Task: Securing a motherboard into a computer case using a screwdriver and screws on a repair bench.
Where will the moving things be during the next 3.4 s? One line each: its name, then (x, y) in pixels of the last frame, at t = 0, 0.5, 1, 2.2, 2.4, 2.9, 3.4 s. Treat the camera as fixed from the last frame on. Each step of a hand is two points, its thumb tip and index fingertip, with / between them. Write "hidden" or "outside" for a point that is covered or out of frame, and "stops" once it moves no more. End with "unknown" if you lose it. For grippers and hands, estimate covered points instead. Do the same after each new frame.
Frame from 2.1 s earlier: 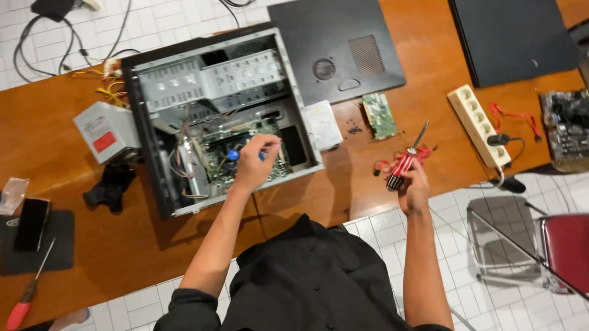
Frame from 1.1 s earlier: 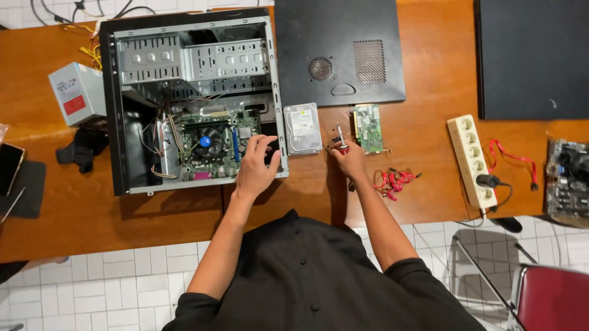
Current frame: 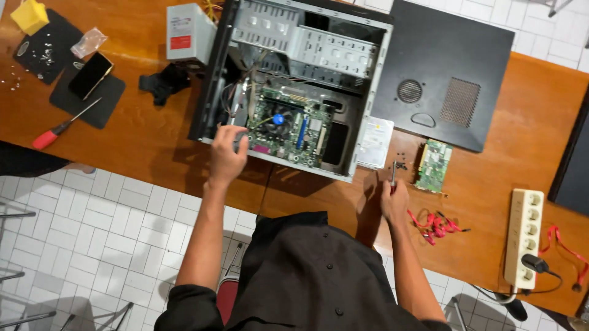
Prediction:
screwdriver with stars-and-stripes handle: (393, 179) (340, 200) (330, 194) hidden hidden hidden hidden
left hand: (243, 137)/(245, 131) (271, 136)/(275, 111) (272, 132)/(285, 105) (216, 96)/(211, 68) stops
right hand: (386, 181)/(389, 185) (337, 205)/(343, 197) (331, 203)/(333, 193) (250, 122)/(249, 112) (248, 125)/(248, 124) (247, 123)/(243, 118) (241, 133)/(242, 123)

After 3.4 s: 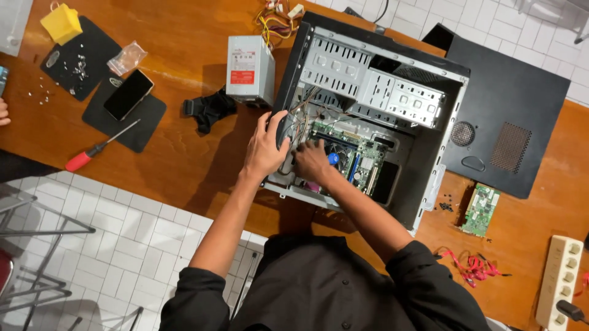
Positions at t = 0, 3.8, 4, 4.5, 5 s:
left hand: (286, 140)/(285, 112) outside (395, 246)/(398, 240) (280, 152)/(281, 123) (279, 151)/(281, 124)

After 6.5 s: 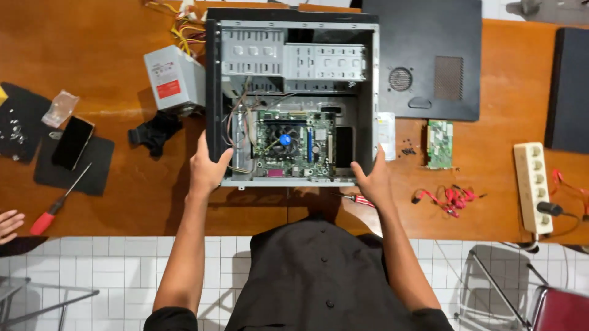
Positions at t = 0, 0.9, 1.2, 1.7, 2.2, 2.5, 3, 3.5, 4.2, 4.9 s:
open black computer case: (293, 99) (296, 108) (294, 108) (295, 109) (293, 110) (297, 109) (292, 109) stops
left hand: (229, 151)/(207, 129) (236, 163)/(215, 142) stops
right hand: (357, 161)/(379, 142) (375, 164)/(385, 148) (382, 161)/(383, 150) (381, 161)/(382, 150) (381, 162)/(382, 150) (381, 162)/(383, 150) (378, 162)/(382, 150) (379, 162)/(382, 150) (379, 162)/(382, 150) (384, 160)/(383, 152)

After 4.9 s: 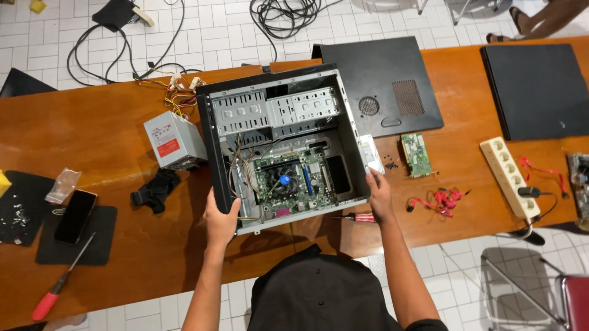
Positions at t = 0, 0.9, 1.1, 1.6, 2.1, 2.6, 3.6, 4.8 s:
left hand: (239, 202)/(215, 188) (227, 195)/(215, 187) (229, 193)/(216, 186) stops
right hand: (372, 174)/(369, 168) (372, 175)/(369, 171) (385, 179)/(375, 179) (406, 190)/(405, 188) (384, 173)/(385, 173) (384, 177)/(387, 176) stops

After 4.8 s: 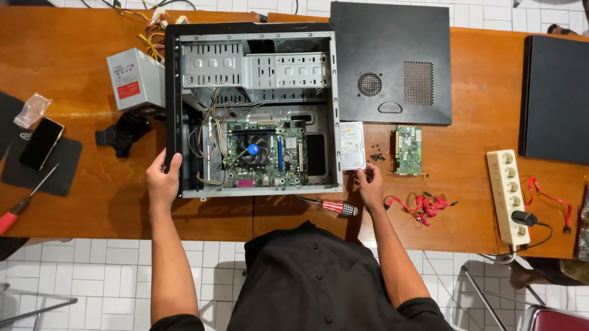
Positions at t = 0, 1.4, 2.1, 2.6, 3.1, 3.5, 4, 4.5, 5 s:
bundle of thin internal case wires: (208, 138) (208, 138) (208, 138) (208, 138) (208, 138) (209, 121) (231, 128) (257, 137) (247, 132)
left hand: (180, 152)/(170, 144) (177, 153)/(169, 146) (176, 152)/(168, 146) (177, 151)/(169, 145) (176, 152)/(167, 144) (174, 152)/(165, 144) (175, 154)/(165, 145) (217, 163)/(212, 144) (232, 147)/(234, 146)
right hand: (360, 169)/(365, 165) (359, 169)/(364, 164) (359, 168)/(364, 163) (369, 160)/(371, 157) (243, 136)/(245, 132) (210, 137)/(202, 128) (233, 97)/(228, 114) (265, 115)/(256, 120) (261, 122)/(256, 127)

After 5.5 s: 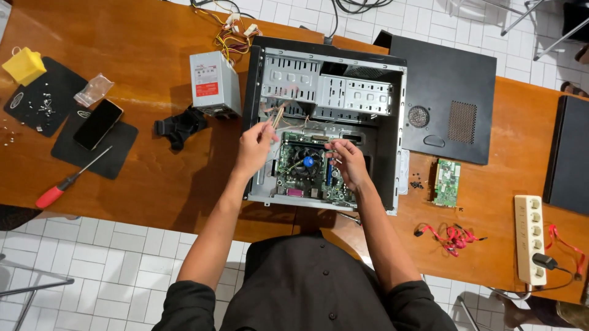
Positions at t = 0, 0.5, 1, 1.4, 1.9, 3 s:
bundle of thin internal case wires: (279, 118) (295, 118) (286, 136) (281, 130) (326, 131) (332, 136)
left hand: (273, 129)/(277, 128) (281, 132)/(286, 130) (284, 147)/(276, 124) (273, 148)/(272, 134) (337, 145)/(339, 134) (300, 162)/(295, 149)
right hand: (336, 144)/(332, 143) (336, 144)/(332, 147) (324, 155)/(324, 157) (347, 165)/(345, 166) (368, 131)/(361, 132) (312, 146)/(313, 141)

